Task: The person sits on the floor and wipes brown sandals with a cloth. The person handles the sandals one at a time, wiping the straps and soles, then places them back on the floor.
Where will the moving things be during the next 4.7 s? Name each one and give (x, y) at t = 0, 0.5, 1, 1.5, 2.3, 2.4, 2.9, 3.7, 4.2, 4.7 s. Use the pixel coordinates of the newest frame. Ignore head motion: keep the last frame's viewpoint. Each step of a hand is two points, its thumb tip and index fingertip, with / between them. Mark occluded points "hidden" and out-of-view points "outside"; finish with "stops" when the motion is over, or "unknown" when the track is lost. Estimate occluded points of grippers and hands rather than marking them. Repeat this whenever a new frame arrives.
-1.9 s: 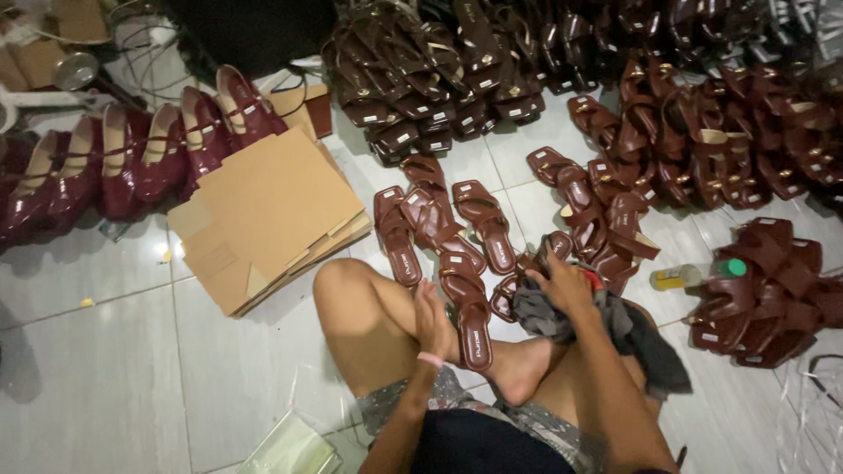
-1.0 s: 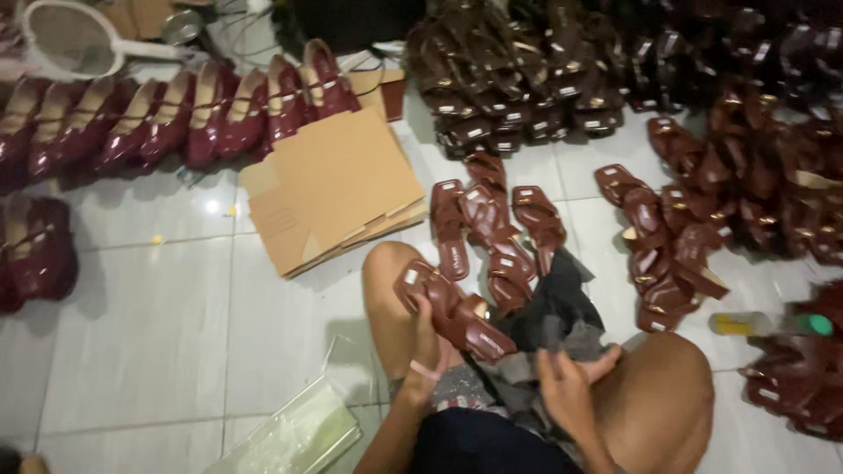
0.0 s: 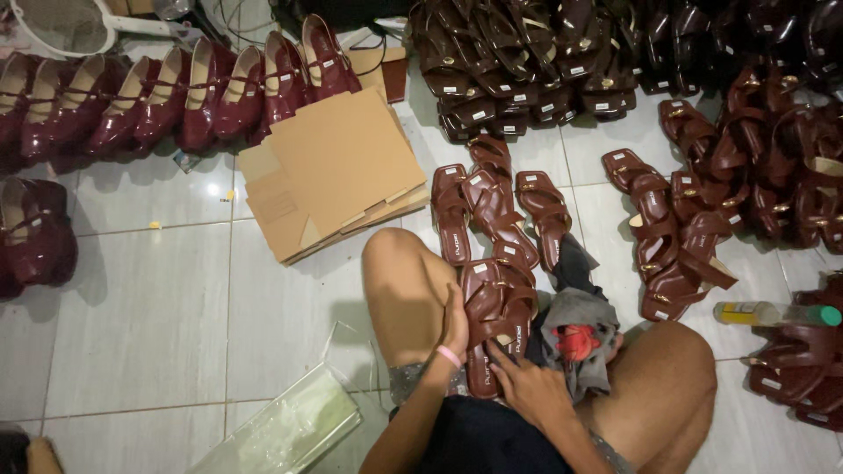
brown strappy sandal: (483, 325) (478, 316) (475, 311) (478, 316) (481, 324) (481, 324) (503, 338) (540, 345) (510, 321) (539, 310)
gray and black cloth: (574, 329) (574, 329) (574, 329) (574, 329) (574, 329) (573, 327) (625, 349) (637, 314) (625, 311) (637, 310)
green-capped bottle of yellow liquid: (776, 315) (776, 315) (776, 315) (776, 315) (776, 315) (776, 315) (776, 315) (763, 263) (776, 276) (796, 318)
left hand: (450, 271)/(480, 270) (441, 280)/(483, 277) (444, 282)/(472, 270) (442, 281)/(482, 281) (450, 272)/(489, 276) (451, 273)/(487, 277) (482, 291)/(500, 286) (529, 293)/(551, 290) (533, 298)/(559, 304) (518, 297)/(550, 303)
right hand: (491, 366)/(486, 332) (475, 355)/(482, 351) (475, 347)/(482, 352) (481, 358)/(476, 335) (490, 366)/(478, 330) (485, 355)/(475, 326) (800, 365)/(826, 356) (754, 258)/outside (745, 253)/(809, 236) (835, 296)/outside

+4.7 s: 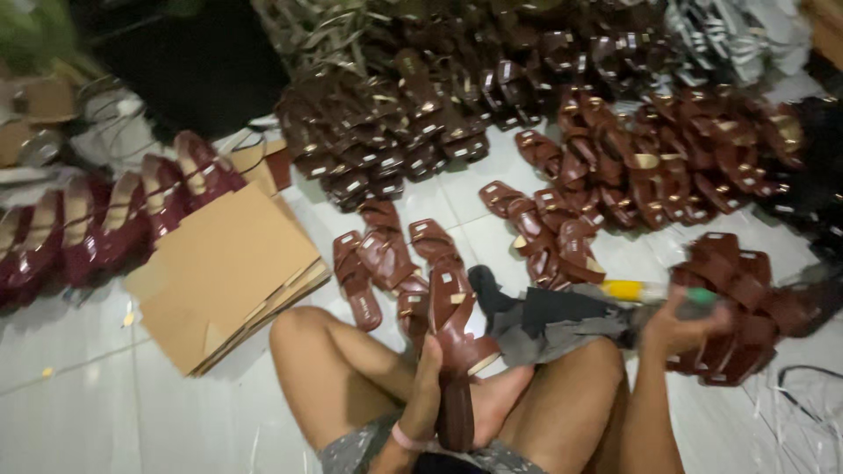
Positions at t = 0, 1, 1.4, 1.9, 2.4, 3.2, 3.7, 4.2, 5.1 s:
brown strappy sandal: (456, 349) (427, 353) (447, 352) (444, 352) (447, 350) (431, 345) (423, 355) (429, 361) (456, 375)
gray and black cloth: (553, 320) (564, 317) (562, 320) (509, 336) (502, 337) (502, 340) (499, 347) (488, 355) (499, 373)
green-capped bottle of yellow liquid: (659, 294) (656, 279) (635, 277) stops
left hand: (430, 343)/(467, 339) (449, 391)/(395, 322) (444, 396)/(424, 313) (433, 395)/(437, 325) (437, 403)/(438, 331) (424, 388)/(407, 328) (420, 388)/(406, 333) (404, 357)/(406, 326) (442, 374)/(437, 338)
right hand: (690, 263)/(744, 283) (692, 255)/(758, 256) (656, 315)/(660, 300) (482, 407)/(458, 386) (462, 413)/(434, 387) (481, 409)/(472, 377) (489, 401)/(472, 373) (444, 432)/(451, 403) (462, 415)/(476, 397)

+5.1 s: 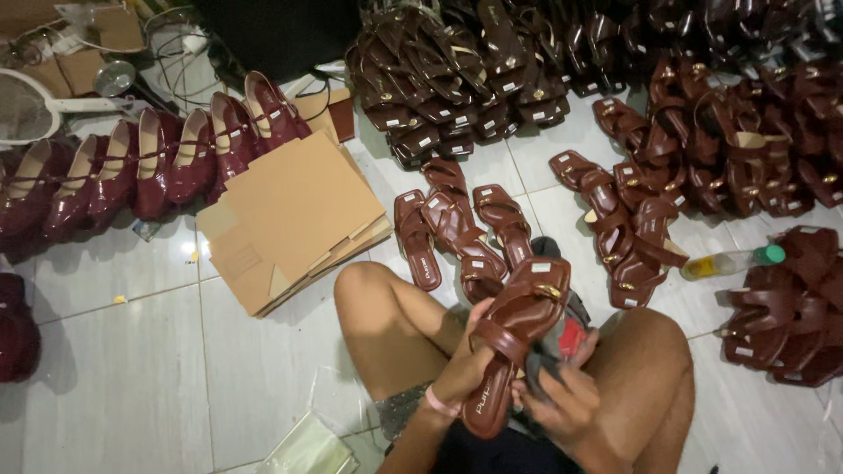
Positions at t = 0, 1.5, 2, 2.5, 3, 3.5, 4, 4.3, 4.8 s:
brown strappy sandal: (514, 342) (510, 324) (512, 321) (502, 324) (503, 335) (500, 343) (506, 346) (486, 341) (490, 349)
gray and black cloth: (560, 345) (559, 311) (553, 320) (555, 313) (554, 314) (560, 320) (561, 318) (553, 322) (554, 317)
left hand: (501, 340)/(496, 304) (505, 359)/(494, 310) (504, 363)/(494, 313) (507, 361)/(486, 317) (504, 368)/(487, 318) (506, 382)/(477, 321) (488, 376)/(477, 328) (469, 346)/(468, 307) (475, 354)/(470, 306)
right hand: (516, 381)/(535, 365) (561, 341)/(546, 308) (530, 359)/(513, 331) (532, 350)/(517, 328) (545, 334)/(532, 304) (561, 329)/(571, 302) (540, 351)/(529, 327) (551, 347)/(559, 334) (538, 341)/(542, 320)

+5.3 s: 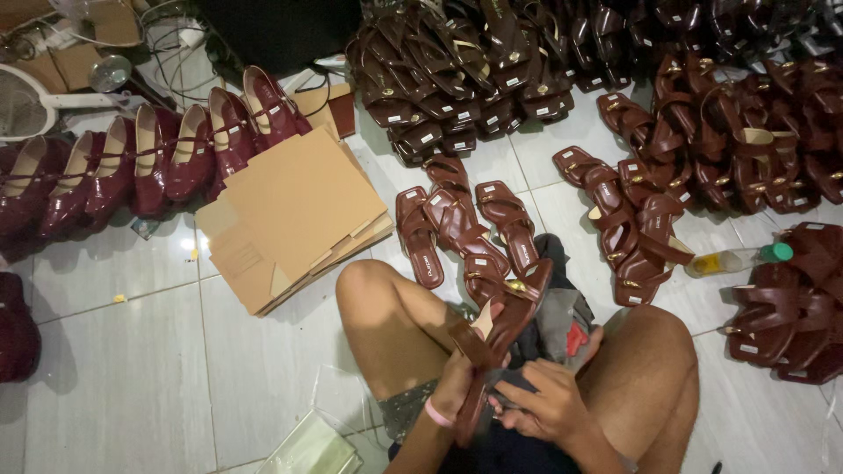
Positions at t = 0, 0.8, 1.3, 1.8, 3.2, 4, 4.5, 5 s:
brown strappy sandal: (501, 342) (406, 273) stops
brown strappy sandal: (485, 286) (485, 286) (498, 319) (516, 306) (559, 329) (538, 342) (525, 349) (526, 358)
gray and black cloth: (553, 329) (623, 312) (619, 301) (620, 301) (643, 309) (570, 343) (566, 340) (580, 337)
green-capped bottle of yellow liquid: (739, 259) (739, 259) (742, 261) (781, 289) (751, 292) stops
left hand: (487, 335)/(500, 302) (481, 323)/(446, 289) (486, 324)/(484, 306) (497, 312)/(471, 282) (528, 341)/(537, 316) (516, 351)/(525, 327) (504, 359)/(516, 330) (507, 366)/(526, 338)
right hand: (498, 424)/(501, 387) (778, 265)/(820, 246) (746, 248)/(794, 237) (815, 270)/outside (770, 309)/(802, 297) (575, 356)/(554, 327) (563, 373)/(540, 346) (572, 363)/(545, 335)

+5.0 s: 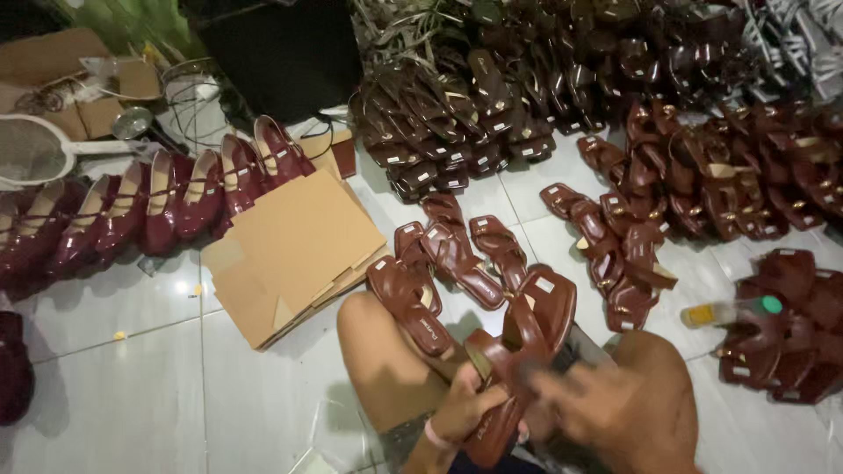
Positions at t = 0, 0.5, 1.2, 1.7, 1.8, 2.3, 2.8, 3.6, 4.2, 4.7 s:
brown strappy sandal: (519, 362) (518, 370) (517, 374) (526, 384) (520, 381) (523, 375) (519, 374) (515, 363) (538, 368) (539, 373)
gray and black cloth: (574, 358) (572, 372) (578, 371) (580, 383) (578, 377) (580, 383) (576, 366) (581, 365) (589, 375) (600, 371)
left hand: (505, 391)/(522, 362) (499, 398)/(506, 380) (502, 406)/(510, 376) (503, 413)/(504, 380) (505, 412)/(503, 385) (509, 403)/(509, 371) (509, 402)/(507, 371) (503, 390)/(511, 362) (520, 394)/(535, 367) (522, 401)/(538, 375)
right hand: (568, 386)/(540, 357) (579, 391)/(546, 375) (574, 404)/(550, 390) (578, 400)/(557, 394) (575, 400)/(553, 386) (577, 413)/(542, 383) (560, 396)/(546, 365) (581, 390)/(586, 371) (567, 410)/(566, 394) (574, 409)/(559, 382)

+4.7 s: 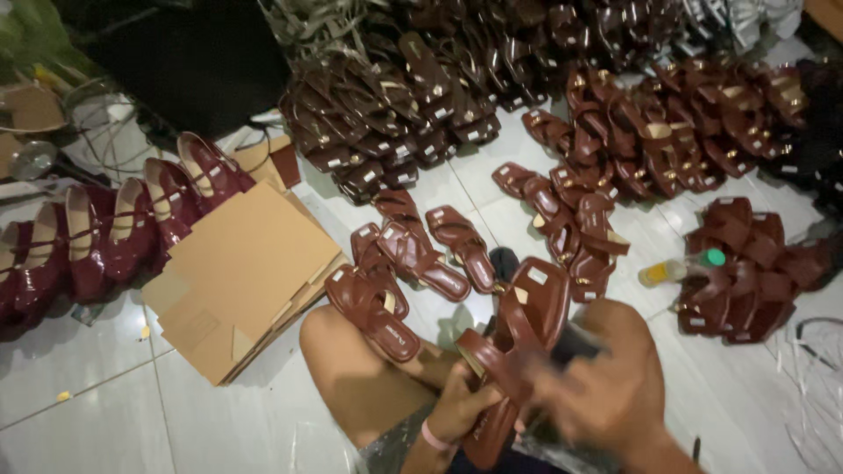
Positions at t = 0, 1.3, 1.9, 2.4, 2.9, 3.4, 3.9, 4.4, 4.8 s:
brown strappy sandal: (512, 358) (516, 359) (548, 325) (554, 324) (554, 315) (554, 328) (550, 320) (544, 324) (537, 328)
gray and black cloth: (569, 349) (567, 342) (616, 315) (610, 299) (625, 297) (634, 296) (615, 288) (602, 344) (576, 364)
green-capped bottle of yellow liquid: (682, 267) (682, 267) (683, 267) (689, 273) (750, 278) (775, 277) (673, 256) (676, 249) (676, 249)
left hand: (499, 390)/(512, 359) (510, 399)/(493, 335) (546, 371)/(525, 300) (564, 370)/(530, 287) (571, 382)/(519, 287) (561, 375)/(523, 288) (563, 386)/(516, 291) (551, 389)/(512, 293) (541, 397)/(505, 301)
right hand: (550, 389)/(531, 367) (546, 373)/(542, 340) (705, 257)/(733, 242) (676, 253)/(715, 251) (812, 289)/(778, 262) (816, 295)/(773, 240) (682, 225)/(709, 221) (617, 370)/(625, 370) (546, 402)/(530, 362)

